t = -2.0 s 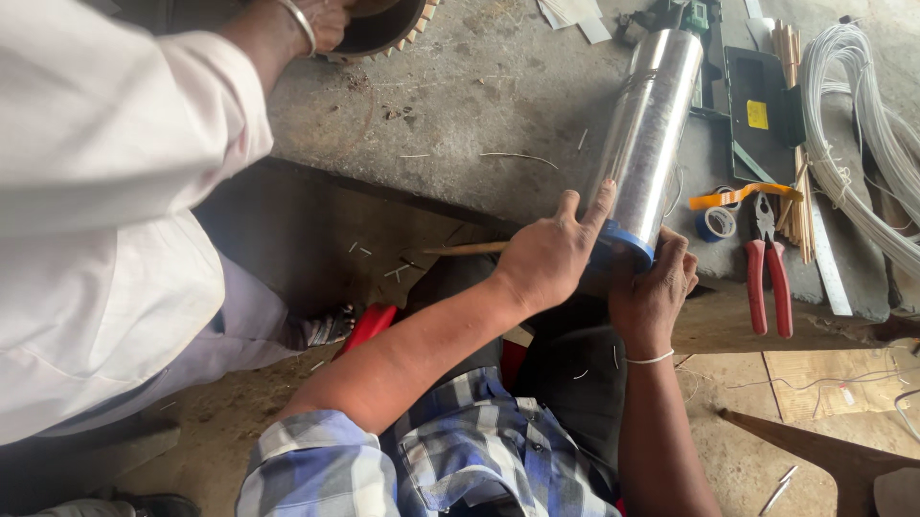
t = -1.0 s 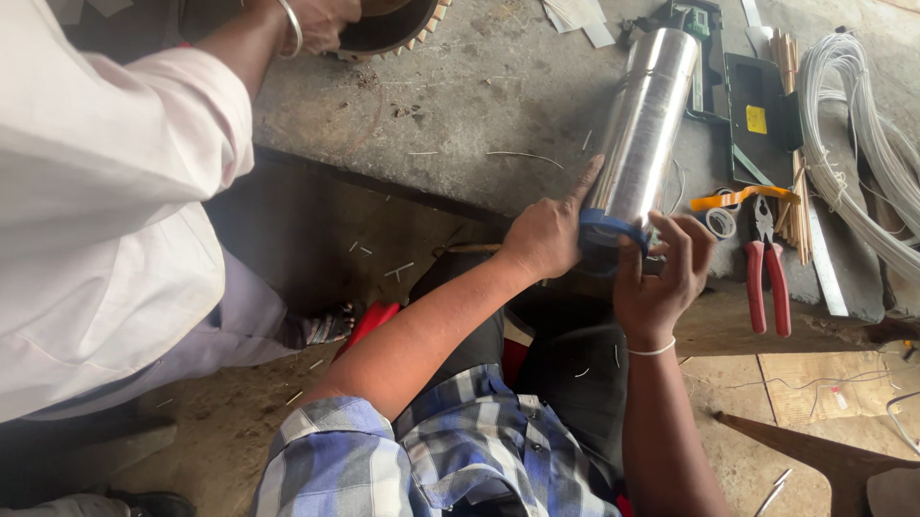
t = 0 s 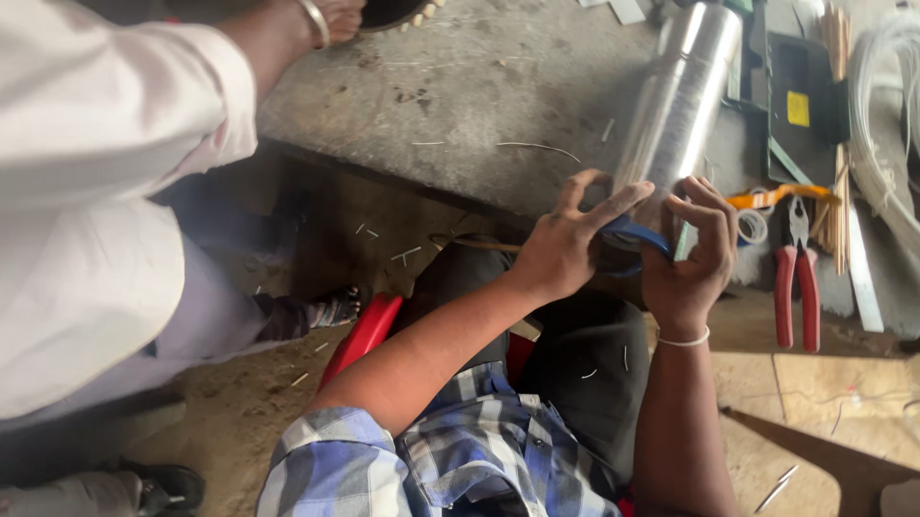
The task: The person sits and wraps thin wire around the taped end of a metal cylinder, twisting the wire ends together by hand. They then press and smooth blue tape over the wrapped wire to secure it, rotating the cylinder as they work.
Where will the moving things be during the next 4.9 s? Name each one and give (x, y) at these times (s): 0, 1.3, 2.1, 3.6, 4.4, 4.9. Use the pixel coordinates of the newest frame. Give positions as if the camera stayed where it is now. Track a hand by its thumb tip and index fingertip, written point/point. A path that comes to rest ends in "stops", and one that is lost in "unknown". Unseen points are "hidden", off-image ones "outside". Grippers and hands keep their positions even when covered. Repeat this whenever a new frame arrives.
left hand: (611, 240)/(634, 178) (597, 265)/(601, 260) (612, 265)/(608, 228) (600, 221)/(667, 178) (588, 281)/(580, 249) (604, 258)/(604, 208)
right hand: (654, 215)/(672, 204) (664, 232)/(683, 209) (640, 270)/(685, 269) (636, 284)/(632, 274) (629, 272)/(634, 263) (619, 270)/(633, 258)

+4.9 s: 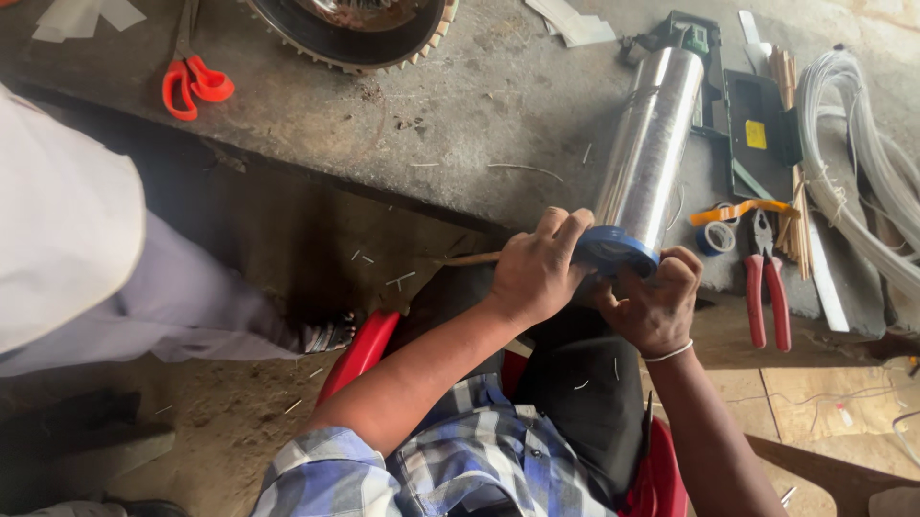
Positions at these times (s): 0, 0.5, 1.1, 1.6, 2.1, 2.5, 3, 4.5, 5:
shiny metal cylinder with blue-taped end: (647, 155) (649, 156) (649, 157) (646, 159) (644, 158) (637, 159) (643, 164) (630, 165) (634, 166)
left hand: (589, 266)/(586, 218) (583, 264)/(604, 199) (580, 243)/(617, 180) (577, 237)/(609, 174) (581, 239)/(617, 169) (615, 275)/(645, 231) (591, 262)/(622, 197) (582, 273)/(625, 219) (585, 270)/(626, 221)
right hand: (604, 279)/(616, 267) (604, 277)/(623, 259) (615, 282)/(632, 267) (607, 277)/(666, 252) (634, 247)/(660, 217) (607, 271)/(642, 251) (628, 275)/(649, 263) (612, 274)/(656, 247) (646, 269)/(668, 249)

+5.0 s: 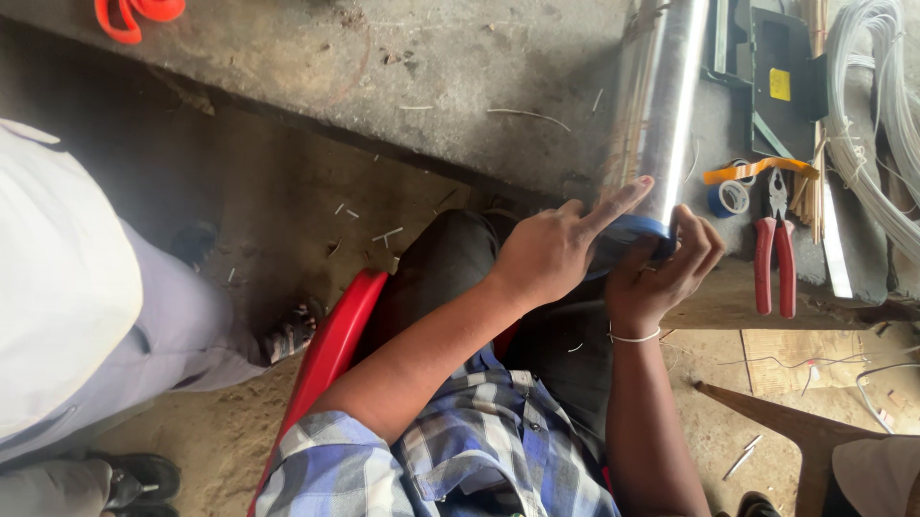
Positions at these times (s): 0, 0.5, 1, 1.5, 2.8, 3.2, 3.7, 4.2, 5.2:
shiny metal cylinder with blue-taped end: (654, 115) (662, 126) (667, 127) (673, 122) (674, 124) (674, 124) (675, 125) (674, 124) (667, 123)
left hand: (589, 231)/(641, 178) (601, 220)/(662, 182) (614, 218)/(674, 182) (628, 222)/(690, 188) (645, 220)/(701, 196) (640, 220)/(696, 198) (644, 219)/(701, 198) (643, 218)/(702, 197) (609, 292)/(634, 270)
right hand: (656, 231)/(682, 210) (669, 235)/(689, 215) (659, 236)/(695, 224) (669, 237)/(697, 232) (677, 243)/(709, 221) (680, 236)/(707, 222) (679, 239)/(705, 221) (683, 242)/(705, 218) (680, 242)/(695, 198)

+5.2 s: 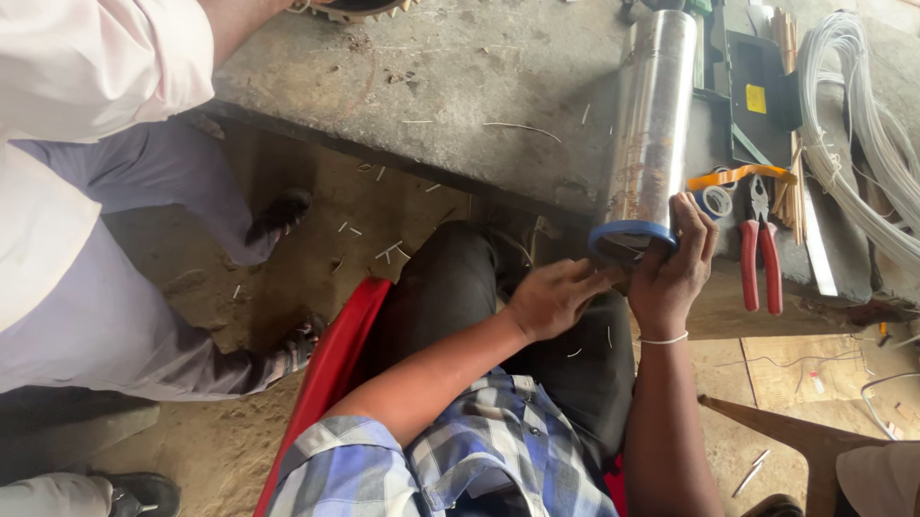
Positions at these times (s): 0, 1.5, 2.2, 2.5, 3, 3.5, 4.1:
shiny metal cylinder with blue-taped end: (650, 132) (643, 129) (646, 125) (644, 125) (618, 113) (620, 120) (616, 123)
left hand: (604, 294)/(626, 271) (570, 259)/(573, 253) (587, 260)/(585, 248) (588, 243)/(591, 210) (559, 233)/(550, 170) (584, 242)/(561, 177) (560, 247)/(552, 196)
right hand: (668, 242)/(679, 199) (640, 238)/(663, 194) (618, 242)/(665, 195) (629, 240)/(660, 197) (623, 231)/(623, 180) (591, 238)/(654, 181) (592, 240)/(649, 180)

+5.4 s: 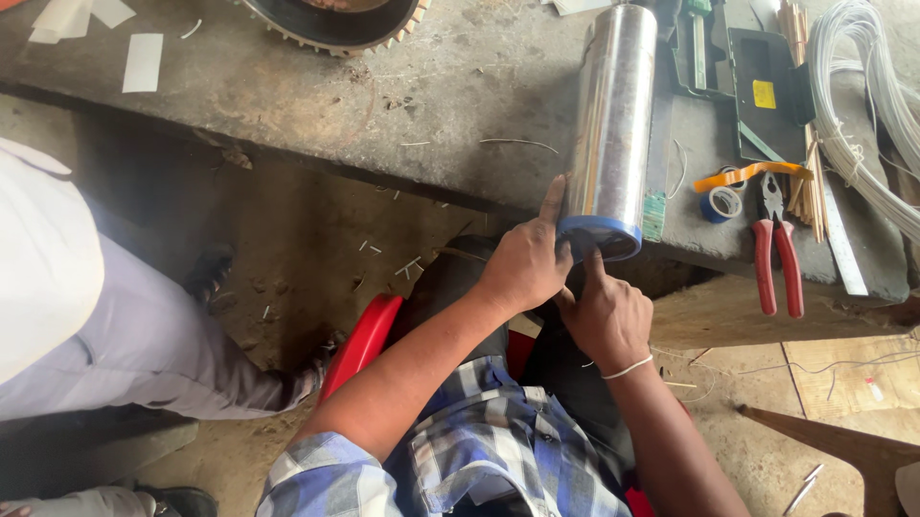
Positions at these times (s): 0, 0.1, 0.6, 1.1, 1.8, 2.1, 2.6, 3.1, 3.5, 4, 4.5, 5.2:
left hand: (565, 249)/(551, 171) (567, 248)/(551, 171) (575, 239)/(564, 177) (572, 236)/(566, 175) (589, 243)/(574, 165) (595, 240)/(587, 164) (593, 238)/(596, 162) (601, 302)/(613, 253) (602, 295)/(620, 251) (601, 297)/(620, 258) (606, 295)/(626, 244) (614, 295)/(631, 248)
right hand: (556, 290)/(591, 245) (557, 291)/(589, 243) (556, 285)/(589, 248) (555, 286)/(591, 245) (567, 290)/(603, 242) (571, 306)/(613, 253) (631, 257)/(678, 252) (649, 236)/(660, 206) (635, 229)/(643, 200) (628, 230)/(631, 195) (639, 231)/(628, 198) (638, 226)/(648, 206)

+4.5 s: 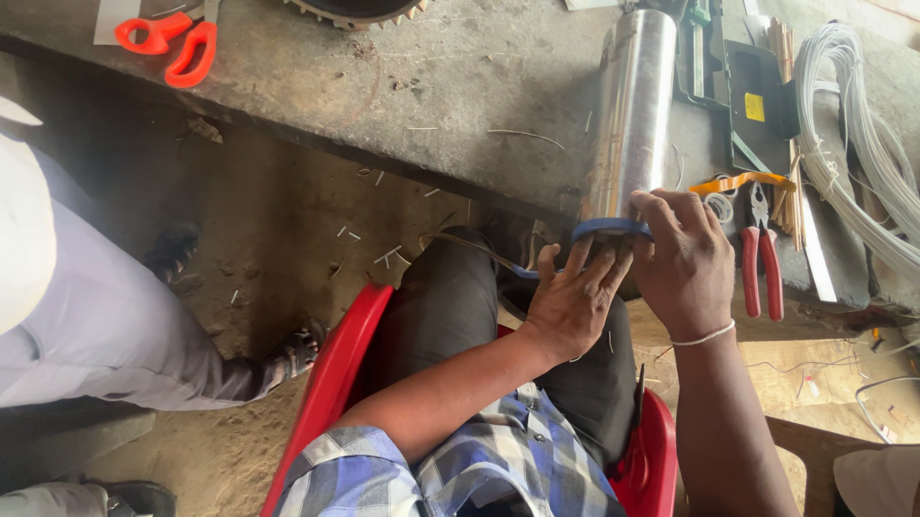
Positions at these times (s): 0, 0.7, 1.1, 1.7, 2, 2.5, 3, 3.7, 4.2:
shiny metal cylinder with blue-taped end: (628, 129) (636, 131) (644, 134) stops
left hand: (603, 292)/(626, 243) (610, 293)/(629, 247) (611, 296)/(631, 255) (609, 294)/(635, 244) (609, 291)/(636, 242) (605, 293)/(626, 248) (609, 291)/(631, 253) (613, 286)/(613, 264) (569, 282)/(570, 252)
right hand: (644, 231)/(639, 198) (641, 226)/(654, 207) (647, 218)/(670, 213) (662, 235)/(670, 205) (656, 239)/(671, 204) (659, 244)/(666, 206) (644, 268)/(683, 218) (636, 268)/(642, 247) (638, 267)/(642, 249)

